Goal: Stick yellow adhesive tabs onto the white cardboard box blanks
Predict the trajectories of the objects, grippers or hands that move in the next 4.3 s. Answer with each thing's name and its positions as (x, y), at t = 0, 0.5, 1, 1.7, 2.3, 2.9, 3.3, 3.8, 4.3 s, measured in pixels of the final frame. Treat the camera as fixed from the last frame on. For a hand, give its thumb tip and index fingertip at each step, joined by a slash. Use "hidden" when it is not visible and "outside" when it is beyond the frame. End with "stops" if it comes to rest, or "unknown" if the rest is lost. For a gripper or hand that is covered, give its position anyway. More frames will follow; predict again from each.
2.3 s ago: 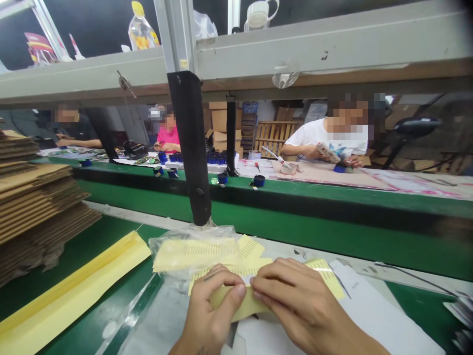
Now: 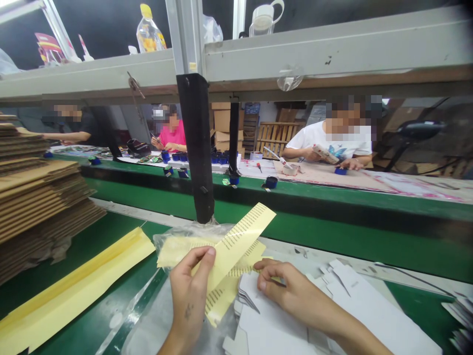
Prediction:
yellow adhesive tab strip: (235, 245) (235, 245) (236, 245) (233, 244) (242, 250) (269, 291) (286, 277) (239, 220) (234, 221)
white cardboard box blank: (277, 327) (277, 327) (277, 327) (276, 316) (379, 308) stops
left hand: (216, 248)/(215, 247) (217, 249)/(216, 249) (218, 249)/(217, 248) (217, 247)/(214, 246) (222, 253)/(221, 253) (260, 275)/(263, 284) (280, 266)/(288, 276) (219, 226)/(222, 238) (215, 227)/(220, 233)
right hand: (258, 279)/(261, 287) (258, 275)/(260, 283) (260, 275)/(260, 285) (260, 272)/(257, 260) (364, 253)/(355, 249) (282, 281)/(270, 286) (295, 268)/(285, 276) (283, 273)/(277, 273) (254, 281)/(257, 292)

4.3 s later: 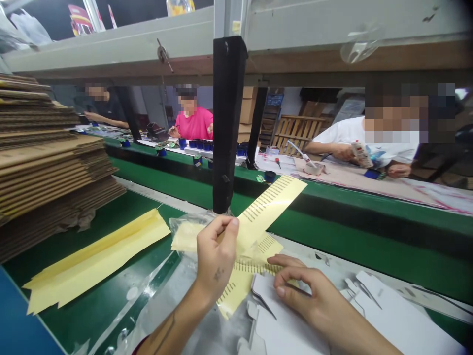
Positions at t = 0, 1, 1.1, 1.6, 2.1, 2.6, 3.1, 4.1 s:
yellow adhesive tab strip: (260, 215) (265, 218) (265, 218) (266, 217) (268, 220) (272, 226) (280, 236) (286, 280)
white cardboard box blank: (285, 333) (285, 333) (285, 333) (290, 329) (298, 330) (429, 317) (420, 331) (420, 331)
left hand: (238, 218)/(242, 226) (242, 221)/(247, 228) (242, 221)/(247, 227) (245, 222)/(248, 229) (248, 225)/(248, 229) (253, 230)/(253, 234) (261, 238)/(261, 246) (274, 267)/(285, 275)
right hand: (275, 281)/(276, 293) (276, 284)/(273, 296) (275, 285)/(273, 297) (280, 280)/(272, 252) (300, 302)/(294, 277) (402, 265)/(396, 270) unknown

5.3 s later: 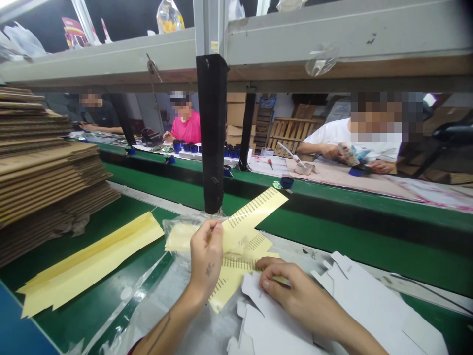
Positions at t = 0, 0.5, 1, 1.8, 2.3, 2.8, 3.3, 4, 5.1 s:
yellow adhesive tab strip: (244, 219) (245, 218) (245, 218) (246, 221) (247, 220) (283, 261) (270, 272) (262, 267) (248, 221)
white cardboard box blank: (281, 325) (281, 325) (281, 325) (281, 325) (353, 300) (393, 311) stops
left hand: (222, 222)/(227, 226) (222, 223)/(227, 227) (224, 222)/(228, 225) (224, 222)/(229, 224) (225, 222)/(230, 225) (251, 253)/(261, 253) (256, 268)/(269, 266) (247, 254)/(258, 258) (223, 226)/(229, 229)
right hand: (262, 276)/(263, 290) (263, 276)/(262, 287) (266, 279)/(260, 292) (269, 280)/(258, 252) (321, 243)/(317, 226) unknown

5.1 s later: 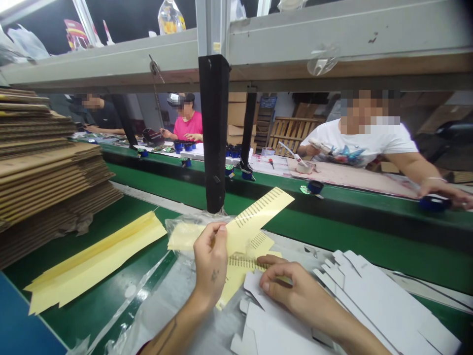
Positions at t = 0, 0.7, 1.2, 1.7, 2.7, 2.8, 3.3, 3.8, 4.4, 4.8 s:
yellow adhesive tab strip: (251, 220) (251, 220) (251, 220) (251, 220) (271, 268) (272, 266) (265, 268) (264, 269) (239, 227) (248, 230)
white cardboard box blank: (282, 326) (282, 326) (282, 326) (299, 308) (410, 311) stops
left hand: (225, 225)/(231, 228) (227, 225)/(232, 228) (227, 225)/(232, 228) (228, 224)/(231, 227) (257, 262)/(270, 260) (263, 265)/(273, 261) (257, 258)/(264, 267) (256, 257)/(262, 265) (224, 224)/(228, 232) (231, 228)/(233, 239)
right hand: (261, 281)/(261, 289) (262, 278)/(261, 285) (268, 279)/(258, 276) (286, 255)/(276, 245) (279, 265)/(269, 259) (281, 264)/(273, 262) (279, 269)/(266, 265) (280, 270)/(269, 271) (269, 273)/(276, 285) (269, 284)/(272, 292)

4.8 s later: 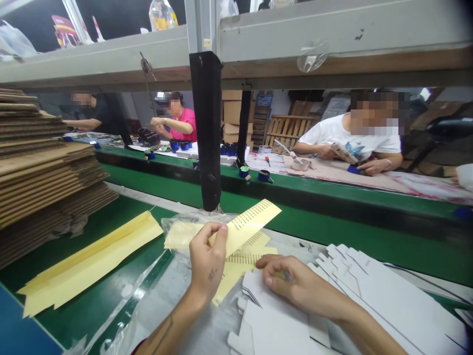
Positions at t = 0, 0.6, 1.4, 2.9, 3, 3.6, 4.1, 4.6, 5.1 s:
yellow adhesive tab strip: (242, 227) (247, 230) (246, 229) (250, 229) (249, 230) (269, 271) (266, 272) (266, 270) (261, 266)
white cardboard box blank: (279, 321) (279, 321) (279, 321) hidden (396, 293) (402, 305) stops
left hand: (225, 226)/(228, 236) (231, 227)/(232, 239) (229, 227)/(231, 237) (231, 227)/(233, 237) (231, 228)/(235, 237) (259, 261)/(266, 268) (256, 257)/(261, 267) (255, 260)/(263, 268) (249, 248)/(253, 258)

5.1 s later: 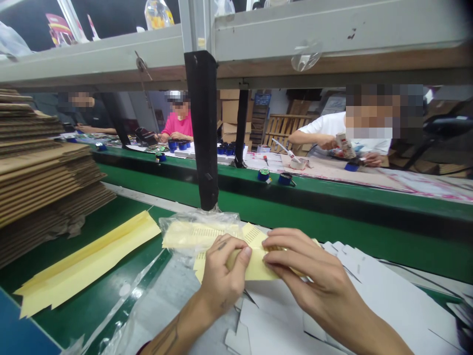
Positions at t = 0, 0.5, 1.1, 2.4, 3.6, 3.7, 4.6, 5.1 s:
yellow adhesive tab strip: (257, 263) (235, 221) (237, 224) (238, 224) (238, 223) (238, 223) (243, 225) (274, 263)
white cardboard box blank: (277, 320) (277, 320) (277, 320) (277, 320) (278, 322) (278, 321) (400, 282) (416, 303)
left hand: (246, 246)/(249, 256) (220, 222)/(220, 232) (223, 223)/(222, 234) (224, 224)/(223, 234) (223, 224)/(222, 234) (223, 223)/(223, 234) (228, 225)/(227, 236) (254, 256)/(258, 263)
right hand: (276, 259)/(265, 264) (258, 271)/(259, 280) (257, 283)/(256, 289) (259, 278)/(254, 284) (260, 280)/(256, 284) (261, 278)/(257, 279) (364, 228)/(357, 220) (306, 243)/(296, 232)

